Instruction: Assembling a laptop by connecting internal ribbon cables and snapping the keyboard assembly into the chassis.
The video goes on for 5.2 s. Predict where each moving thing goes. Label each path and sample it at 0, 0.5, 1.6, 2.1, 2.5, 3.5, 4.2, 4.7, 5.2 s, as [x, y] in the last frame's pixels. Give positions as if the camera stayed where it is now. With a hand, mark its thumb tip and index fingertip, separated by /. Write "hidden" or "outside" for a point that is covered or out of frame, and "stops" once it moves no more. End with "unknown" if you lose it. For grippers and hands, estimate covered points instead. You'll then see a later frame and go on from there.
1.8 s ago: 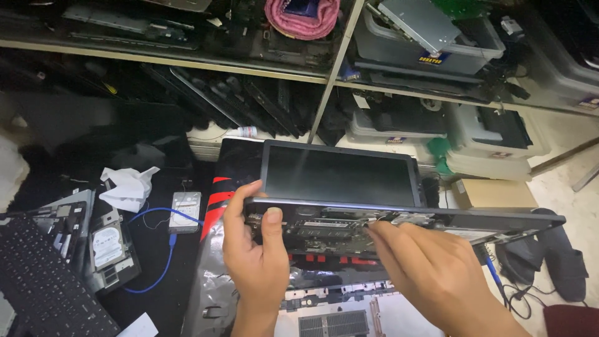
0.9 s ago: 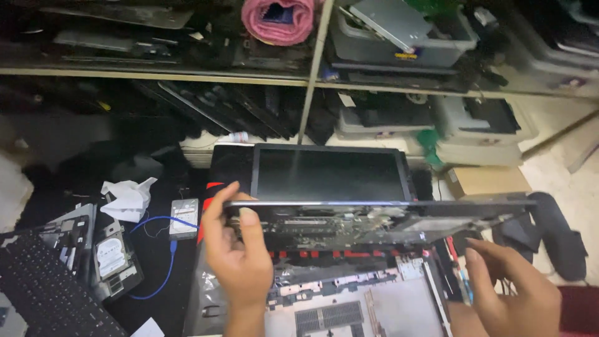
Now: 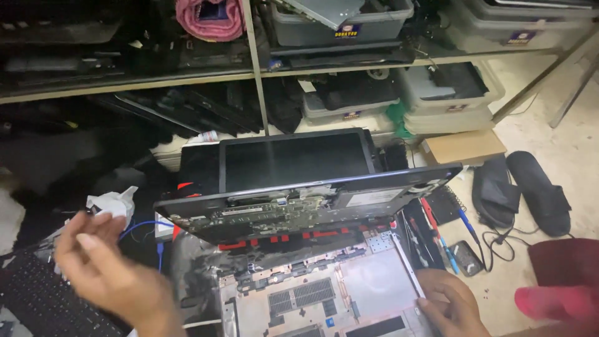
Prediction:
laptop bottom cover: [323, 298] [321, 299] [312, 313] [310, 310] [325, 313] [325, 255] [319, 215] [314, 213] [316, 229]
left hand: [82, 237]/[79, 219] [209, 308]/[221, 295] outside/[191, 315] [186, 336]/[180, 305] [189, 335]/[211, 315] [202, 270]/[212, 260] [210, 251]/[196, 251] [208, 247]/[196, 249] [205, 258]/[196, 249]
right hand: [421, 300]/[423, 290] [428, 300]/[417, 288] [445, 318]/[433, 307] [434, 269]/[409, 288] [448, 265]/[431, 250] [424, 248]/[410, 228] [403, 223]/[421, 226] [403, 219]/[435, 209] [405, 228]/[429, 206]

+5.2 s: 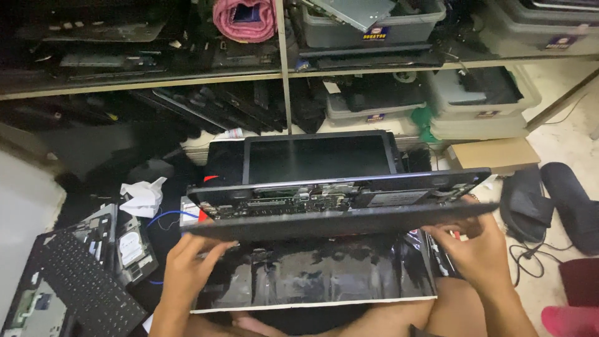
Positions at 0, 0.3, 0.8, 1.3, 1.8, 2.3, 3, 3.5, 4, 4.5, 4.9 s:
laptop bottom cover: [335, 226] [333, 265] [333, 276] [334, 277] [335, 277] [337, 277] [334, 271] [332, 257] [330, 248] stops
left hand: [228, 246]/[221, 237] [218, 264]/[223, 258] [218, 269]/[219, 260] [217, 273]/[220, 266] [218, 272]/[220, 264] [220, 271]/[222, 262] [222, 269]/[222, 262] [221, 260]/[224, 255] [221, 255]/[223, 251] [226, 255]/[225, 250] [213, 253]/[225, 250]
right hand: [426, 229]/[453, 209] [438, 263]/[444, 243] [447, 265]/[445, 252] [439, 272]/[439, 250] [462, 266]/[433, 254] [460, 253]/[432, 242] [373, 257]/[349, 260] [374, 245]/[357, 225] [369, 230]/[353, 217] [373, 220]/[354, 215] [373, 214]/[349, 212]

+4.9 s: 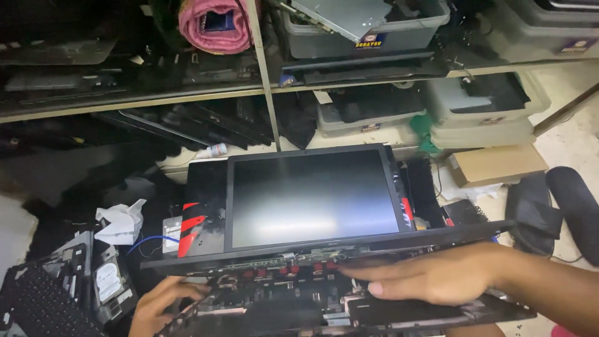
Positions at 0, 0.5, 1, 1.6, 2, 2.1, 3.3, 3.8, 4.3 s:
laptop bottom cover: [323, 305] [322, 305] [322, 305] [326, 304] [330, 296] [330, 295] [322, 306] [321, 304] [318, 302]
left hand: [187, 313]/[204, 301] [195, 307]/[204, 299] [200, 322]/[205, 299] [182, 301]/[204, 296] [201, 298]/[206, 295] [196, 300]/[205, 295] [209, 310]/[207, 301] [208, 306]/[208, 301] [213, 309]/[210, 295]
right hand: [371, 288]/[342, 266] [459, 269]/[407, 288] [491, 281]/[451, 253] [448, 291]/[426, 266] [447, 285]/[427, 270] [449, 284]/[432, 268] [367, 304]/[350, 292] [368, 304]/[354, 269] [377, 288]/[357, 268]

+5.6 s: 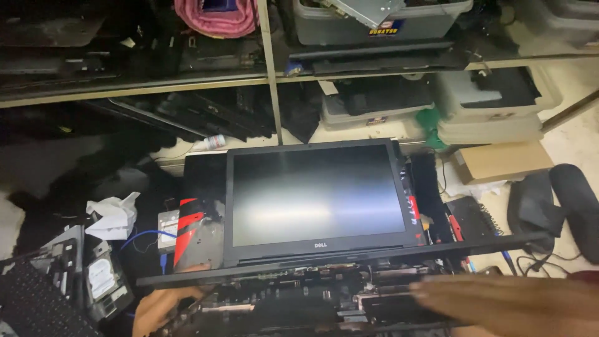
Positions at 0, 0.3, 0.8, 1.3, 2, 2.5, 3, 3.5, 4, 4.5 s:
black Dell laptop without keyboard: [321, 244] [321, 244] [321, 243] [323, 237] [325, 211] [326, 222] [324, 228] [326, 229] [326, 234] [324, 263]
laptop bottom cover: [329, 307] [329, 307] [329, 304] [340, 276] [336, 254] [336, 256] [331, 253] [338, 254] [340, 259] hidden
left hand: [203, 306]/[208, 300] [212, 312]/[210, 297] [199, 302]/[214, 275] [216, 292]/[206, 288] [214, 290]/[203, 290] [215, 287]/[193, 270] [212, 288]/[205, 274] [221, 290]/[199, 293] [223, 291]/[207, 272] [205, 304]/[220, 281]
right hand: outside/[424, 291] [397, 306]/[374, 281] [440, 329]/[387, 287] [447, 291]/[456, 241] [426, 269]/[458, 266] [436, 268]/[486, 275] [433, 266]/[487, 274] [418, 269]/[460, 275] [420, 271]/[432, 270] [437, 276]/[419, 257]

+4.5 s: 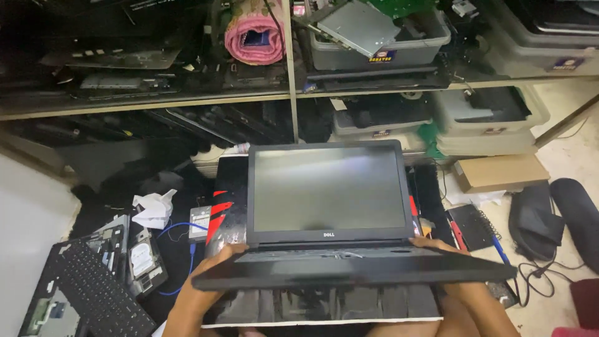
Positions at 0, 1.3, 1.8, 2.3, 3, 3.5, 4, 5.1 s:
black Dell laptop without keyboard: [331, 242] [332, 256] stops
left hand: [233, 265]/[246, 250] [224, 275]/[238, 268] [226, 279]/[238, 270] [217, 285]/[240, 267] [212, 289]/[253, 258] [210, 291]/[253, 262] [208, 290]/[254, 261] [213, 288]/[255, 261]
right hand: [430, 259]/[414, 242] [452, 259]/[427, 246] [461, 243]/[430, 245] [447, 264]/[426, 248] [447, 265]/[419, 244] [447, 262]/[433, 250] [459, 262]/[429, 237] [379, 287]/[348, 288]

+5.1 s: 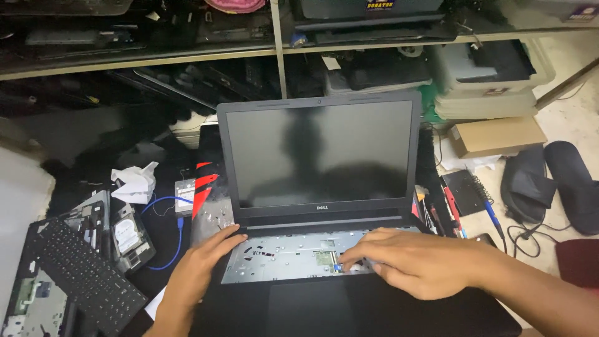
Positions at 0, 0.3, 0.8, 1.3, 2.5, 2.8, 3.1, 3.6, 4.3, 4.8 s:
black Dell laptop without keyboard: [325, 229] [325, 230] [325, 229] [325, 230] [326, 231] [325, 231] [324, 226] [327, 192] stops
left hand: [202, 269]/[245, 239] [199, 270]/[244, 239] [200, 269]/[244, 240] [210, 266]/[244, 242] [231, 236]/[240, 246] [234, 236]/[238, 250] [234, 232]/[240, 244] [241, 202]/[242, 221] [241, 196]/[241, 213] [242, 196]/[231, 220]
right hand: [378, 267]/[344, 268] [383, 260]/[347, 257] [453, 226]/[436, 224] [431, 243]/[426, 231] [430, 245]/[427, 235] [424, 240]/[429, 235] [421, 237]/[425, 228] [415, 202]/[408, 191] [415, 197]/[404, 189] [414, 196]/[408, 188]

